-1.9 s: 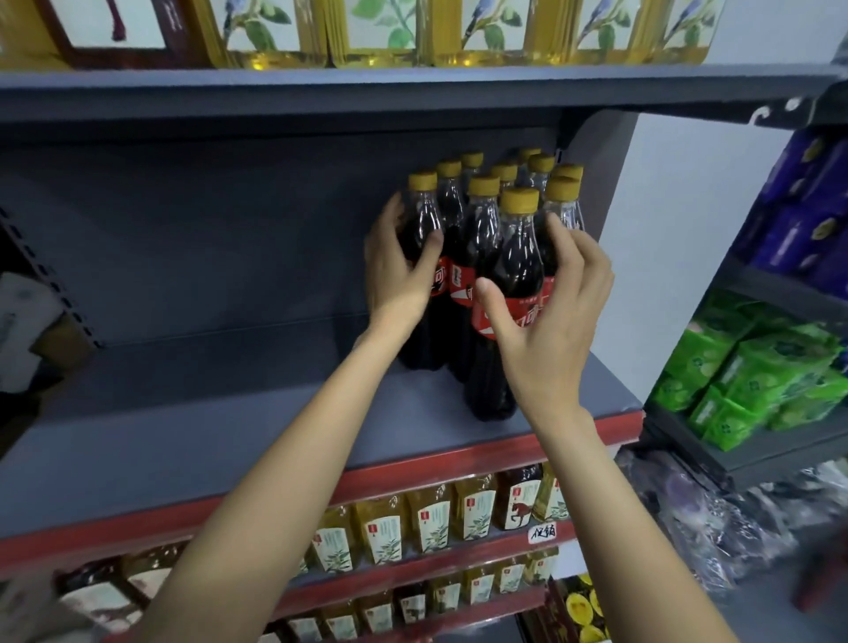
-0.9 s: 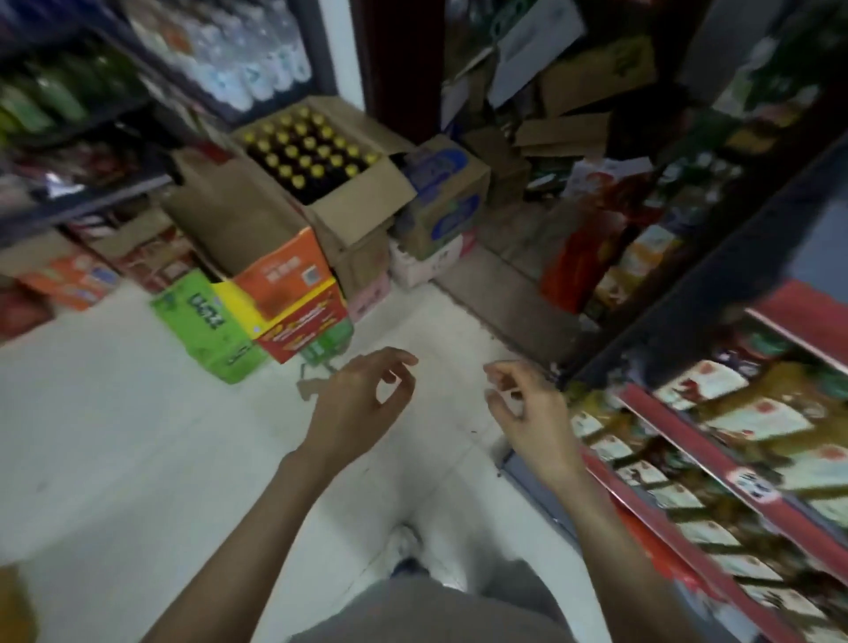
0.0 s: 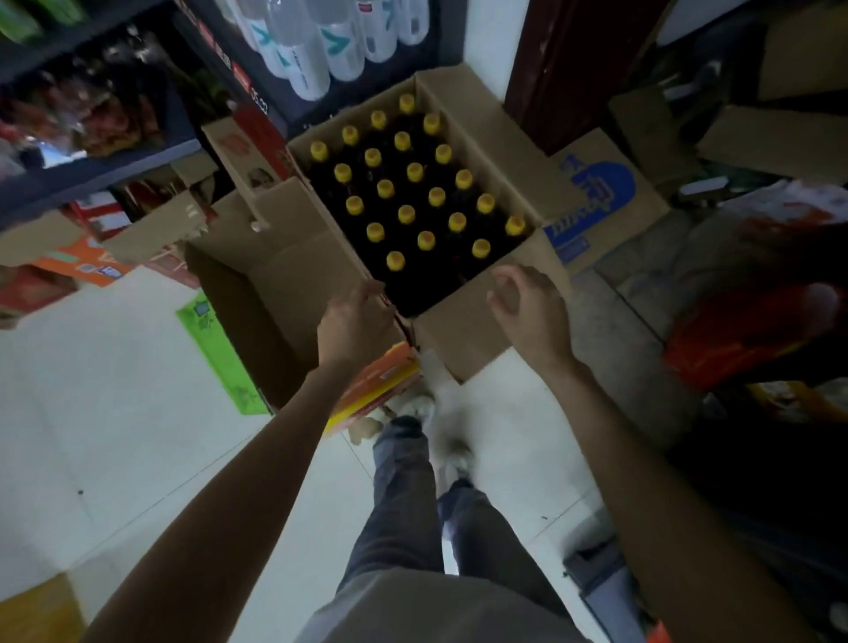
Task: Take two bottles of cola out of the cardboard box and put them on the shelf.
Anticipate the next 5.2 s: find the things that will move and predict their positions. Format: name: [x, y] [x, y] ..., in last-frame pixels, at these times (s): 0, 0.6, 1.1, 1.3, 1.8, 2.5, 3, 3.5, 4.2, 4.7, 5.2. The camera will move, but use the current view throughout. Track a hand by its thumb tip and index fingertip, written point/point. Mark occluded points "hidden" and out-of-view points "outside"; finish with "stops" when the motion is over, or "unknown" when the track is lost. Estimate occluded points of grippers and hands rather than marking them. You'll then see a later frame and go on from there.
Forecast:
cola bottle with yellow cap: [396, 270] [397, 271] [391, 205] [450, 184] outside hidden hidden hidden hidden hidden hidden
cola bottle with yellow cap: [477, 257] [475, 256] [499, 175] [572, 199] outside hidden hidden hidden hidden hidden hidden
left hand: [386, 310]/[378, 289] [396, 280]/[390, 256] [406, 218]/[403, 189] [470, 179]/[476, 160] outside unknown
right hand: [492, 294]/[496, 276] [471, 260]/[486, 247] [517, 183]/[541, 174] [602, 217]/[636, 199] outside unknown

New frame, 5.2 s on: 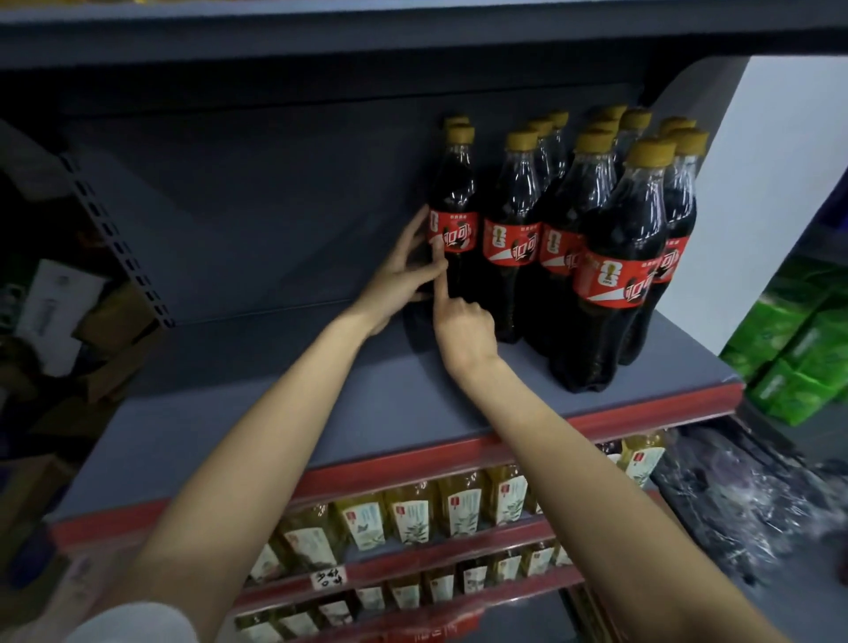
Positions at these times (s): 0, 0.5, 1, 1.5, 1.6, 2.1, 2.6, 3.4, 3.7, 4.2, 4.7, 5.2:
left hand: [444, 264]/[427, 212] [437, 244]/[422, 214] [241, 330]/[252, 304] outside outside outside outside outside outside outside outside outside
right hand: [455, 314]/[441, 278] [456, 309]/[447, 250] [347, 340]/[341, 314] outside outside outside outside outside outside outside outside outside

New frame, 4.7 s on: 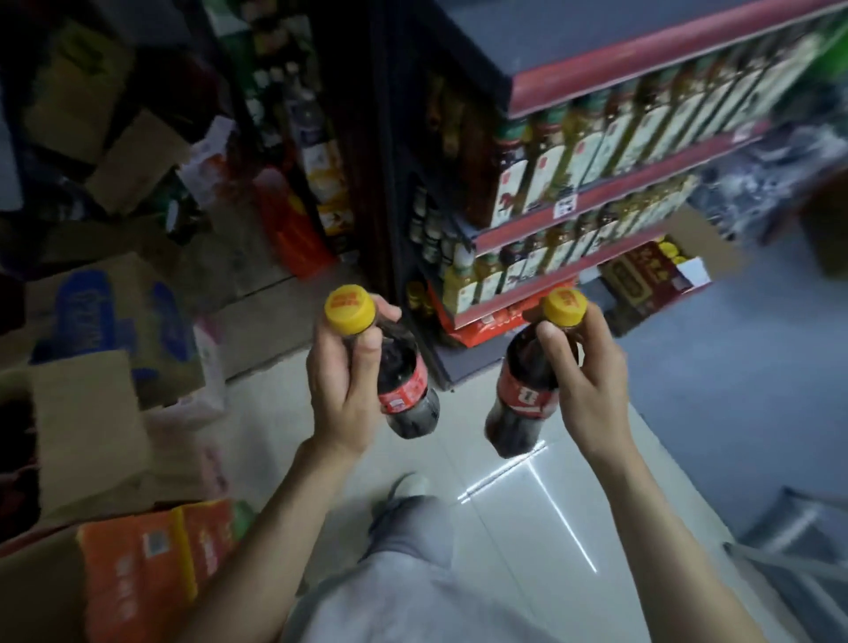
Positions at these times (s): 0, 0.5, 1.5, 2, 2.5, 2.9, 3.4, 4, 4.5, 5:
cola bottle with yellow cap: [391, 369] outside outside outside outside stops
cola bottle with yellow cap: [533, 375] outside outside outside outside stops
cola bottle with yellow cap: [8, 439] [8, 439] [8, 439] [8, 439] [8, 439] [8, 439] [8, 439] [8, 439] [8, 439] [35, 432]
left hand: [370, 316]/[383, 309] outside outside outside outside outside [455, 430]/[439, 412] [78, 546]/[76, 545] [15, 456]/outside [63, 435]/[12, 442]
right hand: [539, 319]/[541, 301] outside outside outside outside outside [448, 315]/[428, 316] [124, 400]/[106, 400] [14, 406]/outside [27, 416]/[3, 394]

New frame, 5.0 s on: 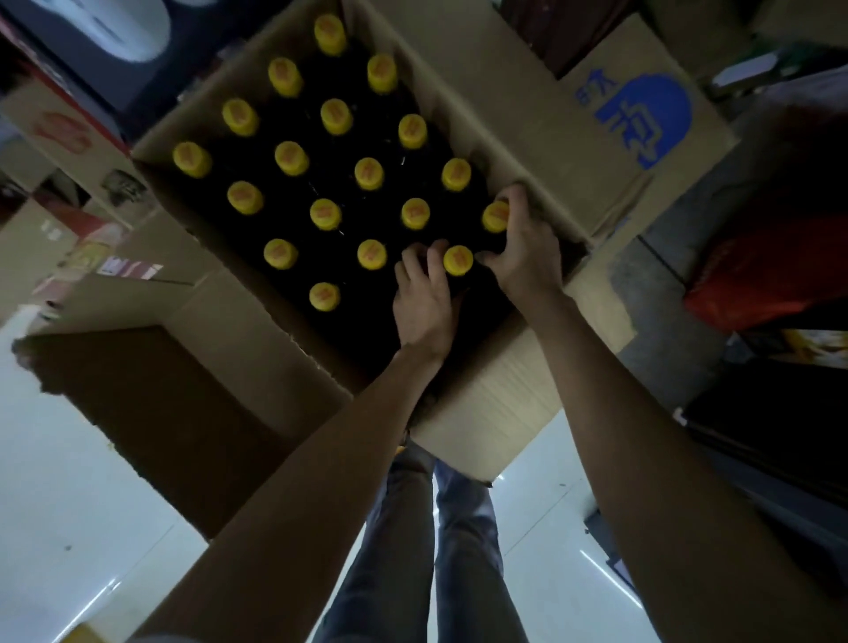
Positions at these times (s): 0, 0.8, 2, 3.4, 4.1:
cola bottle with yellow cap: [457, 268] [636, 595] hidden hidden hidden
left hand: [462, 300]/[437, 250] [655, 601]/[666, 421] unknown

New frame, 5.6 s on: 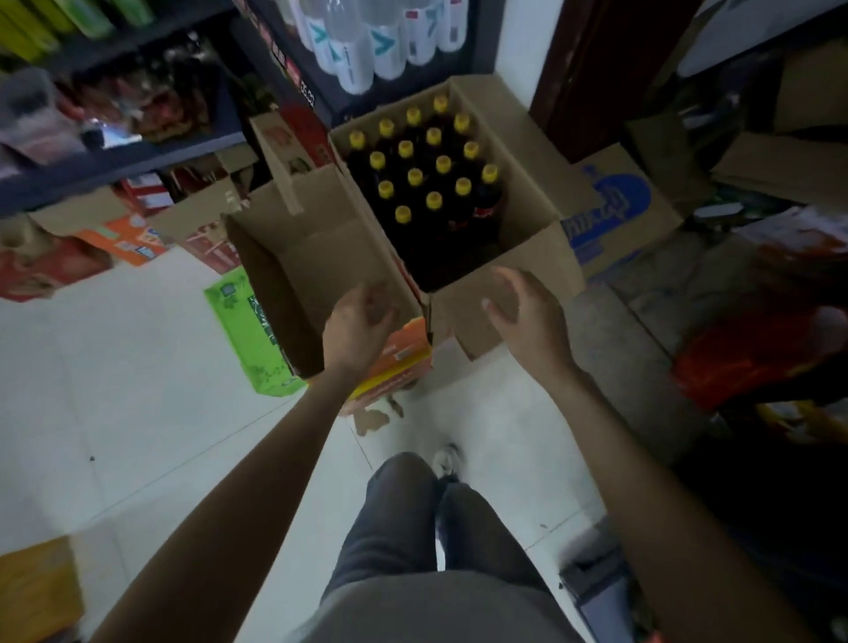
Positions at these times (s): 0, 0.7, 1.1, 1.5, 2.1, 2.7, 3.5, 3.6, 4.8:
cola bottle with yellow cap: [405, 229] [403, 214] [397, 207] [426, 130] [626, 540] hidden hidden hidden hidden
cola bottle with yellow cap: [435, 216] [433, 207] [434, 193] [499, 153] outside hidden hidden hidden hidden
left hand: [396, 310]/[386, 289] [408, 222]/[402, 203] [404, 223]/[397, 205] [444, 153]/[452, 136] [704, 527]/[701, 537] unknown
right hand: [486, 302]/[493, 271] [429, 234]/[436, 202] [422, 216]/[438, 184] [474, 189]/[528, 160] [661, 640]/outside unknown

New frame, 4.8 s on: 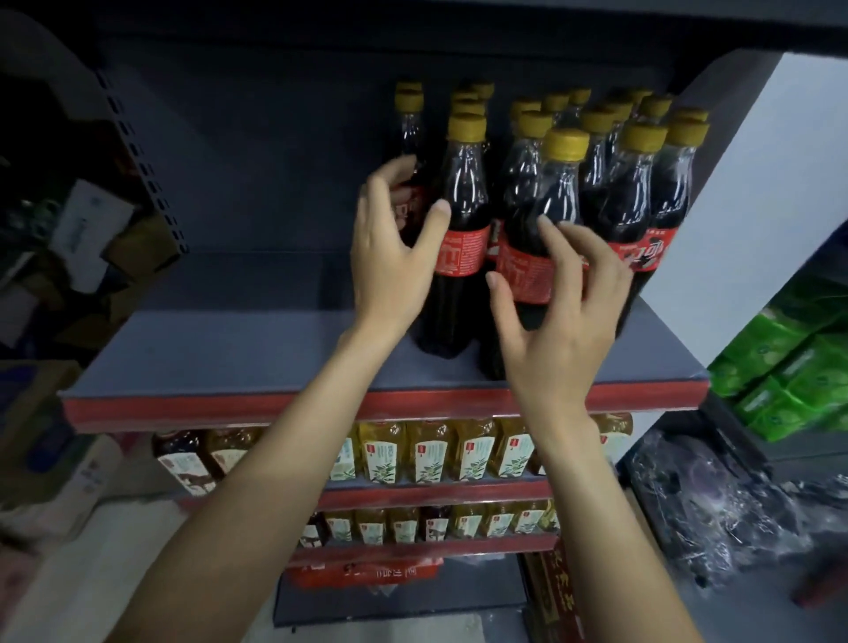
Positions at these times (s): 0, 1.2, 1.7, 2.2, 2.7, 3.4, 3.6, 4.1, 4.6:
cola bottle with yellow cap: outside outside outside outside outside outside outside outside [52, 631]
left hand: [440, 202]/[413, 166] outside outside outside outside outside outside outside outside/[84, 535]
right hand: [505, 260]/[551, 221] outside outside outside outside outside outside outside outside/[306, 603]

